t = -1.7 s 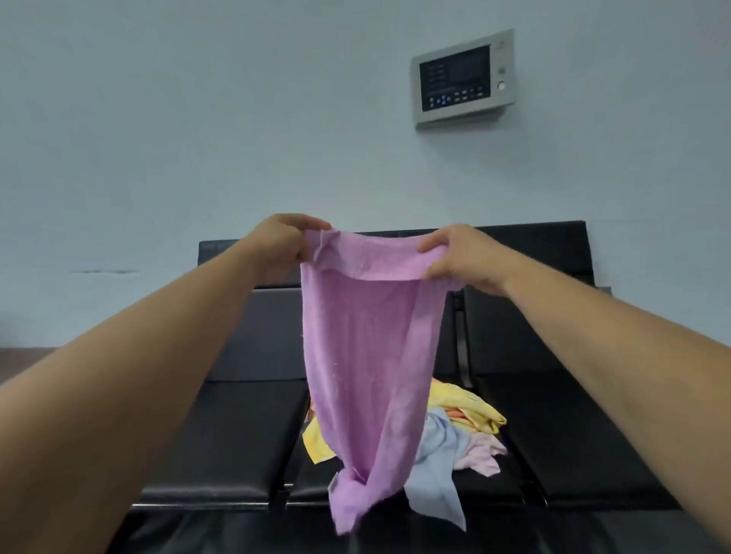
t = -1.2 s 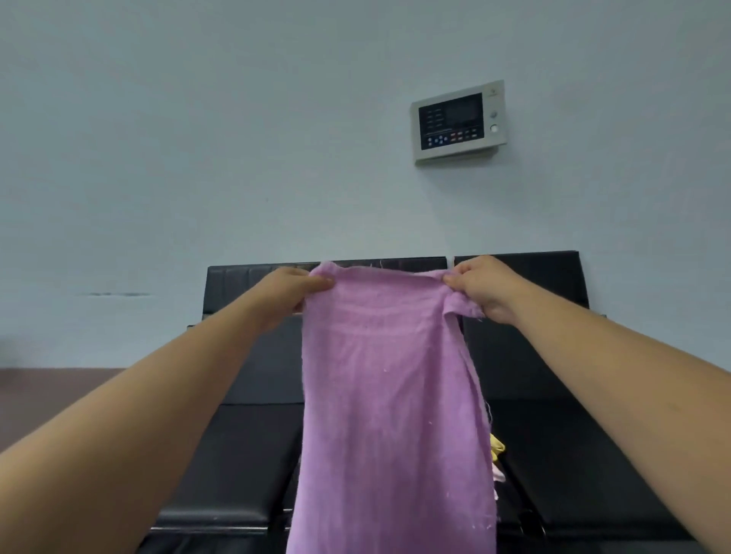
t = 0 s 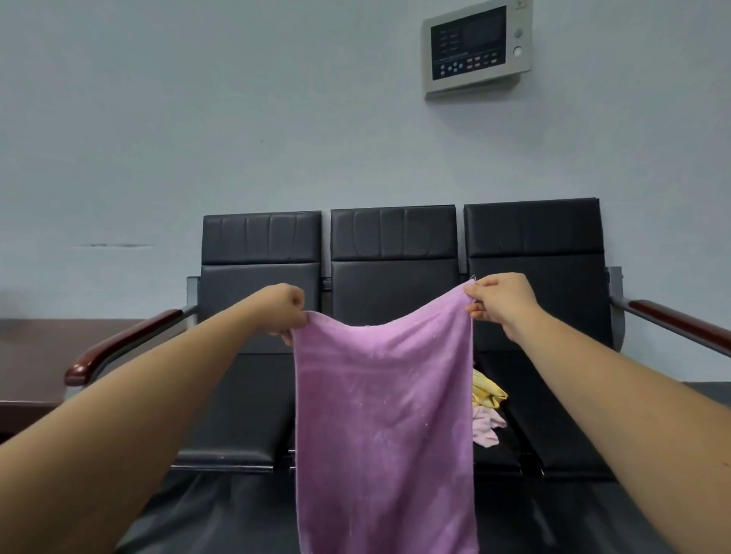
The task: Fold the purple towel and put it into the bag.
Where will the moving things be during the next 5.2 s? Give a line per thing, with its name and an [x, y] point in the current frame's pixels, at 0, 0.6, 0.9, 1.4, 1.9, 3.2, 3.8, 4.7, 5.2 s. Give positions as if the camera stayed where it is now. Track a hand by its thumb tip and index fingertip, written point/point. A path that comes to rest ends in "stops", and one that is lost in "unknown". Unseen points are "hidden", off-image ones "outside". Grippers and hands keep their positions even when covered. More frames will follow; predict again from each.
purple towel: [385, 445] [392, 453] [376, 457] [403, 459] [400, 440] [397, 473] [403, 474] [399, 458] [405, 437]
left hand: [297, 317]/[295, 313] [374, 312]/[375, 321] [377, 314]/[369, 328] [349, 364]/[342, 373] [358, 313]/[348, 324] [392, 397]/[403, 404] [383, 382]/[401, 399] [376, 396]/[386, 387] [369, 389]/[375, 382]
right hand: [466, 290]/[469, 291] [407, 306]/[400, 301] [371, 330]/[381, 341] [434, 346]/[434, 347] [440, 307]/[439, 302] [423, 375]/[420, 378] [409, 407]/[399, 403] [423, 394]/[408, 388] [432, 386]/[420, 379]

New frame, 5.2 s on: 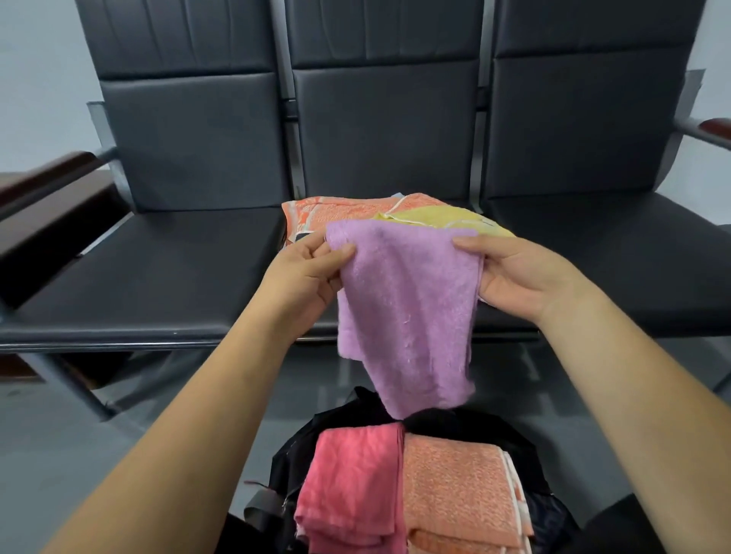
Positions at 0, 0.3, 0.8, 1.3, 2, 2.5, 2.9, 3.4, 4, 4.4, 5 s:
purple towel: [408, 311] [402, 311] [403, 325] [401, 317] [400, 311] [410, 313] [414, 344] [398, 335] [399, 320] [411, 321] [449, 388]
left hand: [352, 248]/[363, 237] [343, 240]/[353, 239] [340, 246]/[343, 251] [336, 249]/[343, 245] [336, 237]/[343, 230] [354, 265]/[358, 210] [367, 300]/[375, 282] [368, 258]/[362, 254] [365, 260]/[357, 260] [365, 290]/[366, 266] [403, 333]/[392, 348]
right hand: [452, 240]/[431, 231] [449, 244]/[439, 236] [452, 238]/[444, 236] [456, 248]/[455, 239] [457, 232]/[458, 225] [435, 271]/[444, 204] [423, 304]/[413, 282] [431, 273]/[427, 263] [433, 269]/[439, 262] [439, 310]/[435, 277] [474, 351]/[471, 346]

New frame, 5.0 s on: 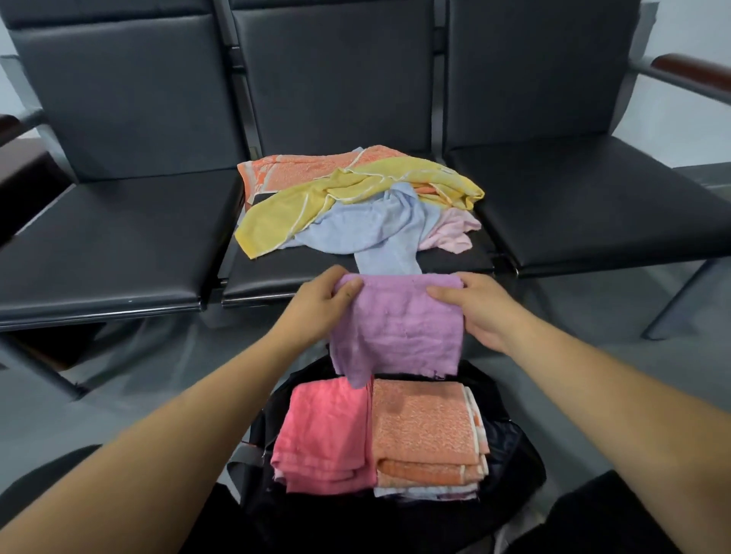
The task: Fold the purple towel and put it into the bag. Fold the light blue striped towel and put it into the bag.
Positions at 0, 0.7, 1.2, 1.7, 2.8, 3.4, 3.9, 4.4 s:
purple towel: [399, 324] [423, 435] [431, 430] stops
light blue striped towel: [371, 227] [371, 227] [371, 227] [378, 227] [354, 273] [366, 309] [371, 303] [371, 302]
left hand: [357, 279]/[348, 295] [394, 414]/[372, 407] [384, 389]/[377, 391] [341, 248]/[336, 238] [354, 244]/[369, 235] [336, 234]/[366, 264] [344, 202]/[365, 238] [345, 225]/[366, 233]
right hand: [428, 293]/[426, 288] [440, 402]/[453, 397] [473, 402]/[473, 397] [411, 256]/[421, 260] [402, 233]/[393, 253] [364, 282]/[353, 275] [383, 222]/[366, 238] [432, 201]/[428, 192]

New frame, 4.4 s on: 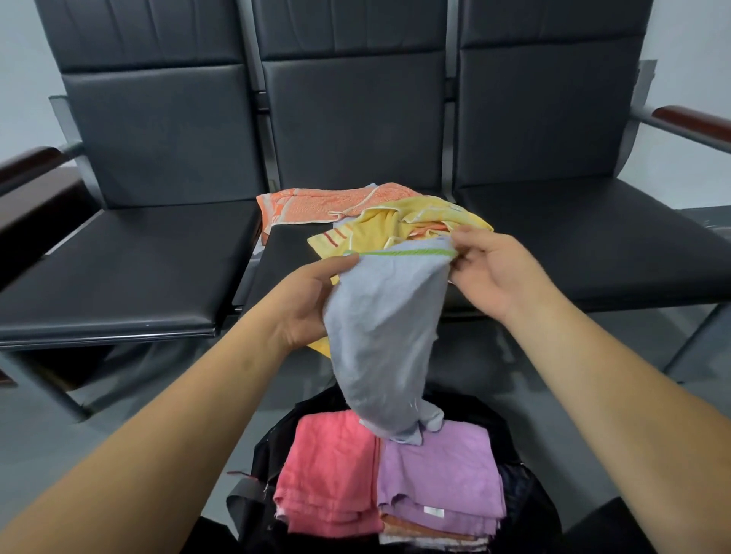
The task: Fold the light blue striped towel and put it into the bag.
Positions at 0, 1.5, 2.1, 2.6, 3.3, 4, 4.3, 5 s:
light blue striped towel: [385, 337] [380, 348] [400, 336] [406, 342] [394, 349] [385, 328] [377, 285] [359, 278]
left hand: [362, 261]/[380, 268] [387, 301]/[378, 302] [345, 300]/[320, 320] [364, 310]/[375, 296] [366, 304]/[360, 305] [331, 258]/[322, 267] [318, 165]/[308, 173] [295, 80]/[294, 93]
right hand: [445, 240]/[441, 232] [403, 273]/[407, 279] [457, 255]/[458, 259] [456, 267]/[439, 267] [396, 287]/[409, 302] [431, 256]/[434, 255] [430, 171]/[433, 173] [418, 99]/[405, 102]

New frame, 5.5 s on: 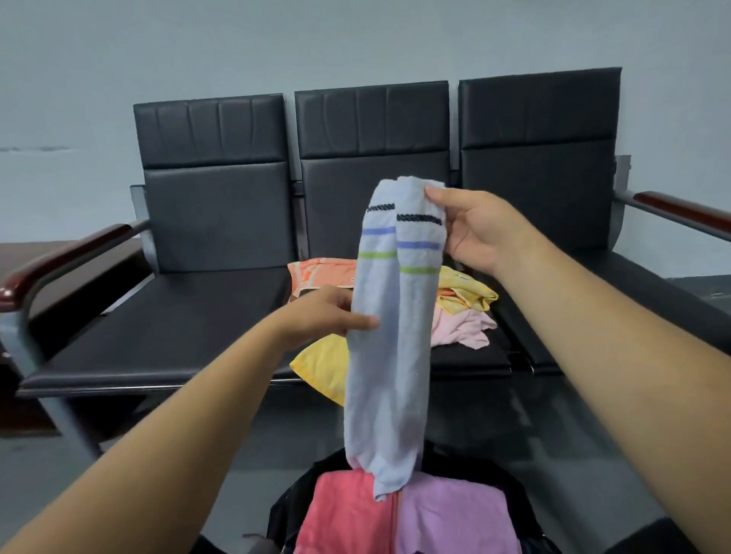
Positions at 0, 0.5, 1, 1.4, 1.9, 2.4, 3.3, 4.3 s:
light blue striped towel: [392, 337] [398, 367] [390, 362] [415, 350] [411, 343] [401, 352] [399, 356] [399, 342]
left hand: [378, 322]/[382, 318] [380, 286]/[395, 291] [378, 291]/[384, 293] [402, 333]/[404, 366] [389, 304]/[401, 310] [358, 293]/[368, 295] [351, 304]/[357, 294] [348, 281]/[352, 275]
right hand: [423, 199]/[409, 200] [420, 289]/[410, 289] [406, 307]/[390, 304] [420, 286]/[408, 296] [439, 278]/[423, 281] [443, 279]/[428, 277] [442, 281]/[436, 281] [443, 275]/[440, 272]

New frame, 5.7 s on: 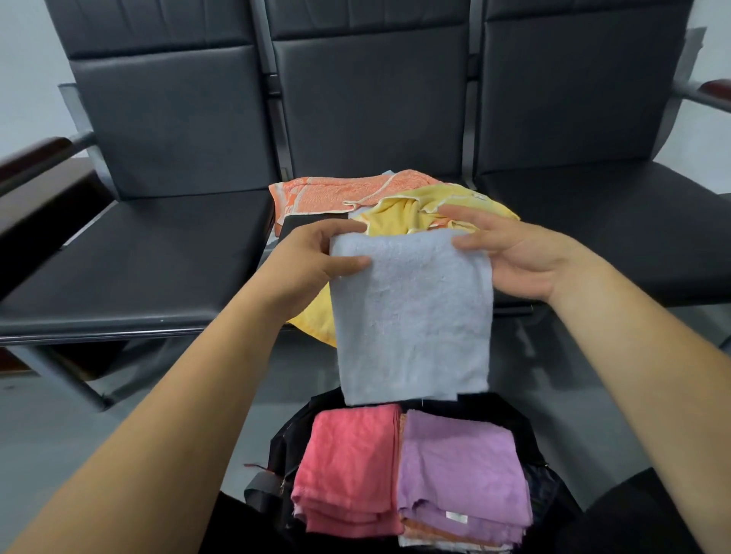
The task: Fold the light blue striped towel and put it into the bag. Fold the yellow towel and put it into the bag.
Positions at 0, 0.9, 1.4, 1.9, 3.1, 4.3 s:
light blue striped towel: [412, 316] [404, 306] [376, 323] [335, 426] [340, 463] [340, 463]
yellow towel: [400, 215] [400, 215] [400, 215] [400, 215] [352, 252] [417, 100]
left hand: [372, 264]/[368, 231] [361, 276]/[358, 255] [335, 254]/[324, 275] [305, 354]/[296, 373] [322, 318]/[331, 324] outside
right hand: [448, 241]/[431, 217] [437, 280]/[428, 249] [422, 266]/[418, 260] [380, 385]/[375, 383] [358, 313]/[364, 329] outside

